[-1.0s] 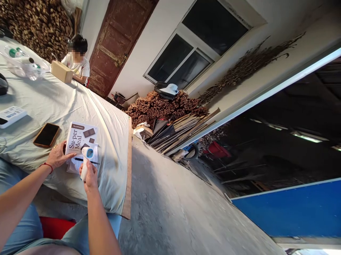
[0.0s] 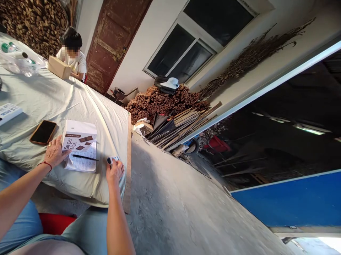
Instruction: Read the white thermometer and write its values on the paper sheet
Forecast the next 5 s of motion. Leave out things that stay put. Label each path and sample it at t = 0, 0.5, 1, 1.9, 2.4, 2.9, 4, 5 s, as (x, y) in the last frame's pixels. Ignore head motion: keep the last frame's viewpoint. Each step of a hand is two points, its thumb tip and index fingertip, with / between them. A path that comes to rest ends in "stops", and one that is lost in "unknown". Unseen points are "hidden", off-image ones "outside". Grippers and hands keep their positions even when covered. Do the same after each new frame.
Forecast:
black pen: (85, 157) (86, 159) (106, 171) (102, 170) (102, 170) (102, 170) (103, 169) (93, 159)
left hand: (70, 149)/(61, 135) (89, 179)/(95, 169) (90, 183)/(94, 174) (89, 183)/(93, 176) (90, 182)/(93, 175) (90, 182)/(93, 176) (90, 182)/(94, 174) (65, 156)/(63, 152)
right hand: (109, 164)/(111, 160) (96, 164)/(94, 163) (96, 165)/(95, 166) (94, 166)/(93, 167) (95, 166)/(93, 167) (94, 166)/(93, 167) (96, 166)/(94, 167) (100, 162)/(97, 159)

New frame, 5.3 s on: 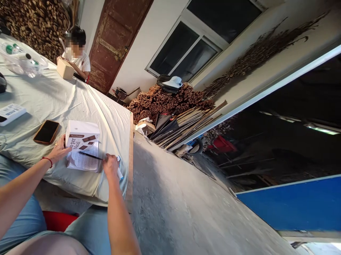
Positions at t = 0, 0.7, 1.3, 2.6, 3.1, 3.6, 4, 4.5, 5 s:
white infrared thermometer: (118, 166) (89, 155) (85, 154) (112, 159) (114, 163) stops
black pen: (92, 156) (85, 156) (85, 156) (85, 156) (96, 160) (120, 168) (115, 168) stops
right hand: (105, 161)/(106, 155) (90, 158)/(87, 161) (85, 156)/(82, 160) (107, 163)/(109, 158) (102, 165)/(99, 163) (100, 163)/(100, 165) stops

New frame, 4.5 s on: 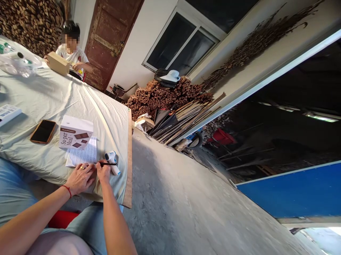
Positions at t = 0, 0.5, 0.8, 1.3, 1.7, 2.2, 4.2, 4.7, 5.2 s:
white infrared thermometer: (112, 161) (112, 161) (112, 161) (112, 161) (112, 161) (112, 161) (112, 161) (112, 161) (109, 152)
black pen: (107, 164) (107, 164) (107, 164) (107, 164) (107, 164) (108, 164) (94, 145) (88, 145) (92, 147)
right hand: (98, 163)/(98, 164) (99, 162)/(98, 164) (99, 163)/(98, 164) (100, 163)/(98, 164) (100, 162)/(98, 164) (101, 162)/(99, 164) (96, 149)/(93, 150) (96, 150)/(96, 145) (105, 157)/(109, 155)

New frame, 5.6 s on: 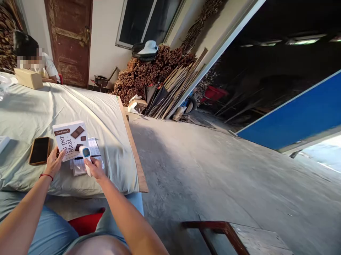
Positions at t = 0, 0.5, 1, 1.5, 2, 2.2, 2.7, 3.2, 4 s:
white infrared thermometer: (86, 157) (84, 153) (85, 156) (106, 150) (115, 156) stops
black pen: (93, 157) (93, 157) (93, 157) (93, 157) (83, 160) (81, 166) (106, 176) (102, 177) (101, 177)
left hand: (65, 150)/(64, 149) (69, 152)/(62, 144) (73, 156)/(59, 141) (69, 154)/(59, 145) (74, 168)/(62, 156) (102, 182)/(104, 169) (106, 184)/(104, 178) stops
right hand: (83, 159)/(86, 165) (80, 155)/(82, 161) (85, 156)/(81, 161) (104, 156)/(108, 153) (99, 159)/(97, 155) (100, 161)/(98, 162) (105, 166)/(104, 166) (103, 167)/(103, 169) (102, 167)/(102, 169)

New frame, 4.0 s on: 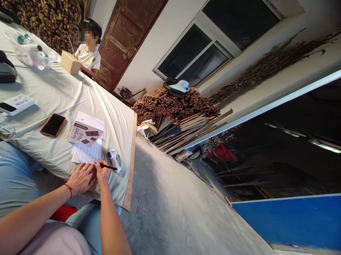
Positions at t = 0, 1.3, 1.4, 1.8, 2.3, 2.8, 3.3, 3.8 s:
right hand: (99, 162)/(97, 164) (100, 162)/(98, 164) (100, 162)/(98, 164) (99, 162)/(98, 164) (100, 162)/(99, 164) (101, 163)/(99, 164) (100, 163)/(99, 165) (106, 162)/(105, 160)

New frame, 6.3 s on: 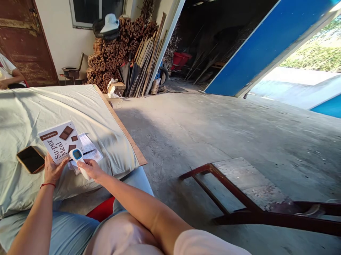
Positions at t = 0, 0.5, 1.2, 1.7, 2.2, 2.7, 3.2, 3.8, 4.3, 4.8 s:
white infrared thermometer: (79, 160) (101, 142) (109, 142) stops
black pen: (90, 152) (90, 152) (93, 146) (120, 143) (115, 147) stops
left hand: (68, 158)/(57, 151) (67, 157)/(46, 149) (76, 170)/(66, 160) (109, 168)/(105, 159) stops
right hand: (75, 162)/(78, 168) (101, 148)/(103, 144) (98, 149)/(96, 150) (103, 151)/(101, 153) stops

